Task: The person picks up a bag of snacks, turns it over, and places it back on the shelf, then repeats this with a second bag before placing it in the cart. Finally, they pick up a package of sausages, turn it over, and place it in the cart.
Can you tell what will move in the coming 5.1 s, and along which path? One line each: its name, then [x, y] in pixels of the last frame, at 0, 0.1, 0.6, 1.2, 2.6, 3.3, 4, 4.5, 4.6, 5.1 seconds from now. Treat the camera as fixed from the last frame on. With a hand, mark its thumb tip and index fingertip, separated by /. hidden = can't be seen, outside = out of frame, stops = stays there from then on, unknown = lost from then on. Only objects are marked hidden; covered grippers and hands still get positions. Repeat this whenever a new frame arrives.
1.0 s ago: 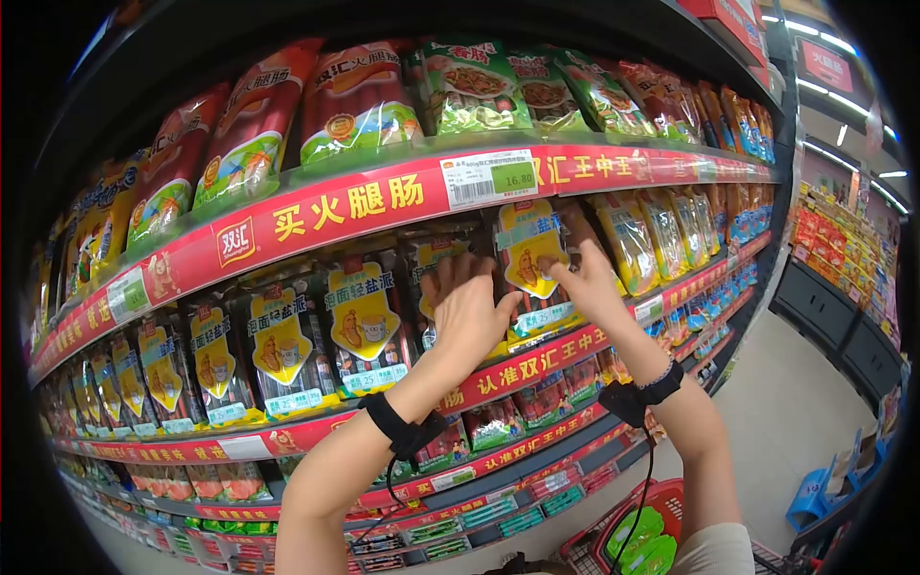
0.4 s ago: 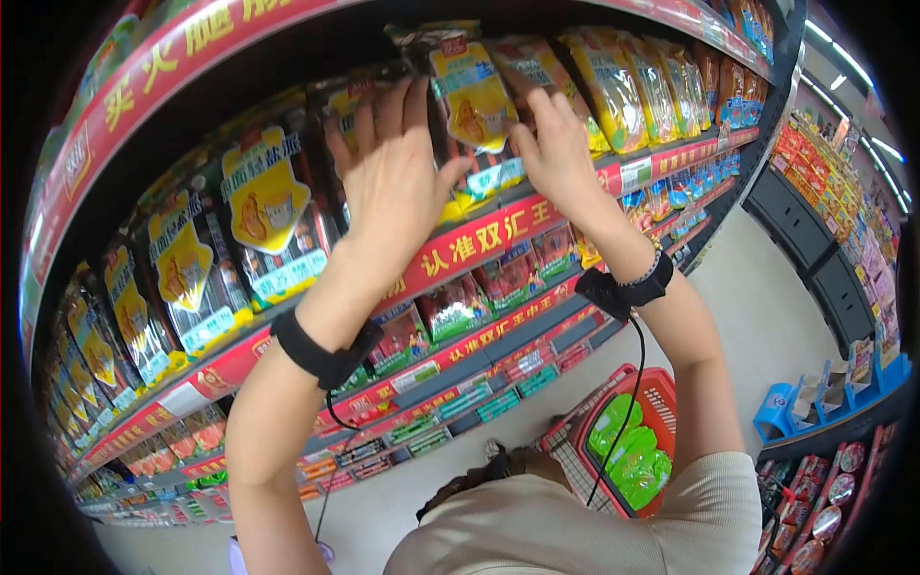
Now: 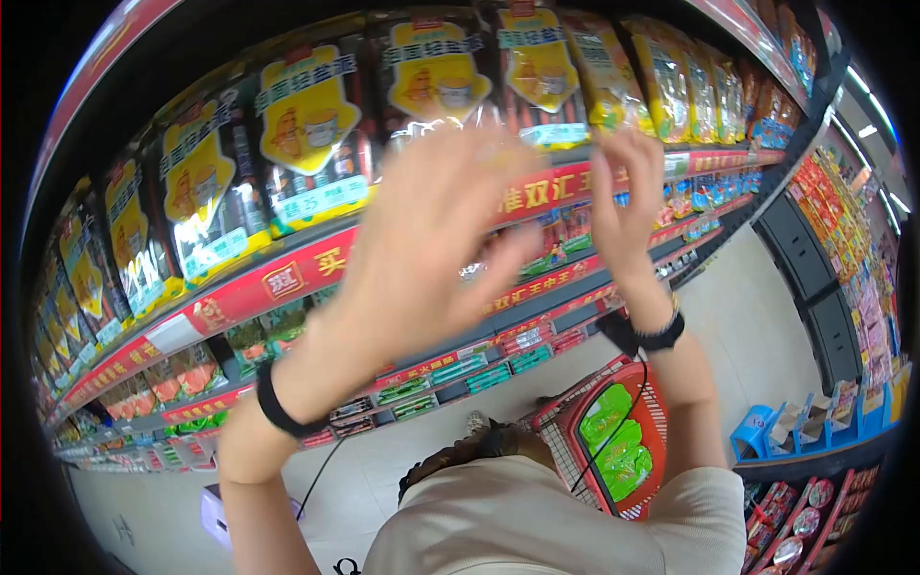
teal foil sausage pack: hidden [339, 315] [339, 315] [328, 331] [197, 559] [198, 574] [288, 517] [494, 458] [535, 454] [617, 451]
left hand: [520, 248]/[529, 182] [496, 374]/[507, 338] [321, 381]/[298, 352] [330, 402]/[300, 360] [202, 531]/[206, 488] [198, 549]/[204, 510] [255, 459]/[272, 435] [427, 385]/[443, 393] [471, 383]/[485, 392] [499, 385]/[512, 385]
right hand: [591, 163]/[593, 146] [545, 237]/[545, 221] [360, 349]/[372, 308] [343, 320]/[368, 307] [287, 557]/[267, 513] [291, 558]/[248, 521] [395, 499]/[383, 462] [539, 467]/[518, 462] [577, 462]/[551, 458] [621, 446]/[622, 444]

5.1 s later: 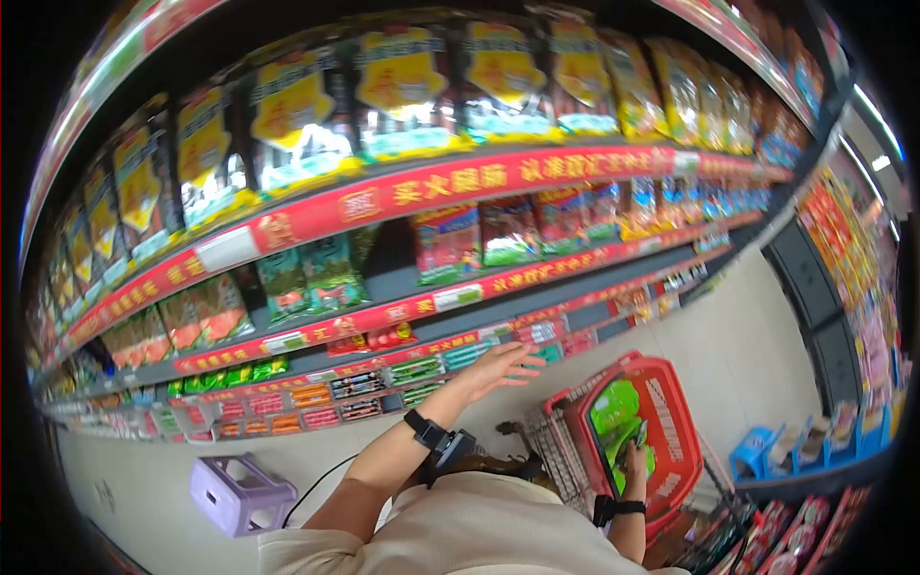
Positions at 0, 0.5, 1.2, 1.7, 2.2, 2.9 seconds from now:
teal foil sausage pack: [332, 275] [332, 275] [337, 299] [344, 353] [334, 361] [434, 362]
left hand: [526, 345]/[535, 351] [298, 292]/[297, 283] [263, 289]/[264, 273] [256, 304]/[263, 297] [233, 319]/[243, 318] [383, 293]/[396, 287]
right hand: [628, 438]/[628, 438] [396, 299]/[400, 280] [346, 278]/[347, 271] [386, 342]/[359, 352] [385, 343]/[361, 358] [476, 373]/[451, 376]

